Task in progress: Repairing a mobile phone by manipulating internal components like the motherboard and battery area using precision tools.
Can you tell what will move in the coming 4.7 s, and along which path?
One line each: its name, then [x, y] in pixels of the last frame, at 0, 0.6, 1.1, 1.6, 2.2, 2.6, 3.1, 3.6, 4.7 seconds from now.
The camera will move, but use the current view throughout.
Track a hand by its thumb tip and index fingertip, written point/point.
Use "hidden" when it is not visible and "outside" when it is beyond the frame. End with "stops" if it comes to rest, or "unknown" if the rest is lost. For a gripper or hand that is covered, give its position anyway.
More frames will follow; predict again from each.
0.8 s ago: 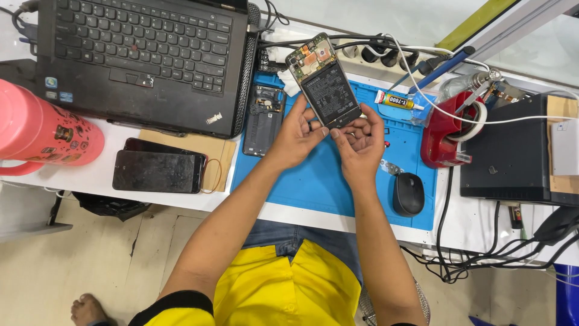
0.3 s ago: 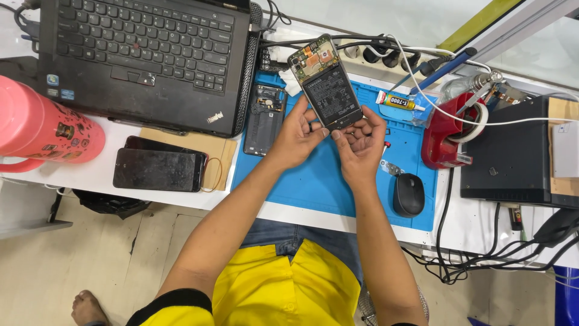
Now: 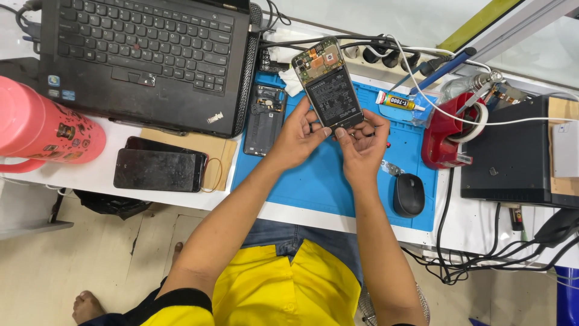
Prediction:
opened smartphone with exposed battery and motherboard: [327, 87] [328, 88] [328, 91] [327, 93] [328, 96] [330, 96] [331, 103] [333, 108] [320, 108]
left hand: [329, 130]/[323, 88] [329, 131]/[324, 93] [330, 134]/[324, 95] [331, 134]/[324, 94] [327, 134]/[321, 88] [327, 130]/[322, 85] [317, 113]/[328, 99] [312, 113]/[325, 108] [306, 106]/[316, 109]
right hand: [340, 129]/[365, 111] [353, 123]/[348, 121] [351, 126]/[347, 125] [349, 127]/[345, 128] [330, 135]/[332, 131] [332, 135]/[332, 132] [338, 133]/[335, 136] [341, 130]/[337, 140] [351, 124]/[351, 123]

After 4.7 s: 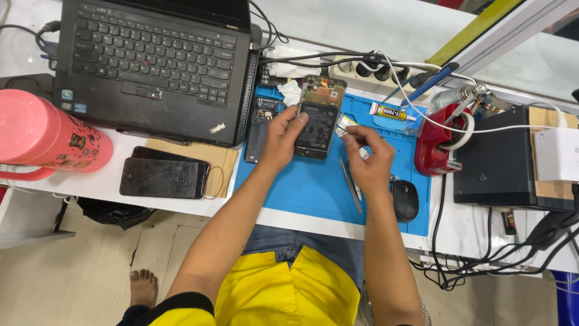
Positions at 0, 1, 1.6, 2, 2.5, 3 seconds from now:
opened smartphone with exposed battery and motherboard: [318, 118] [305, 164] stops
black wireless mouse: [404, 200] [404, 200] [404, 200] [404, 200] [398, 198] [395, 187]
left hand: [304, 115]/[314, 118] [299, 168]/[287, 167] [299, 185]/[297, 172] [301, 187]/[303, 173] stops
right hand: [348, 132]/[347, 130] [378, 168]/[371, 168] [384, 169]/[377, 168] [317, 171]/[316, 162] [385, 180]/[379, 174] [379, 165]/[377, 160]

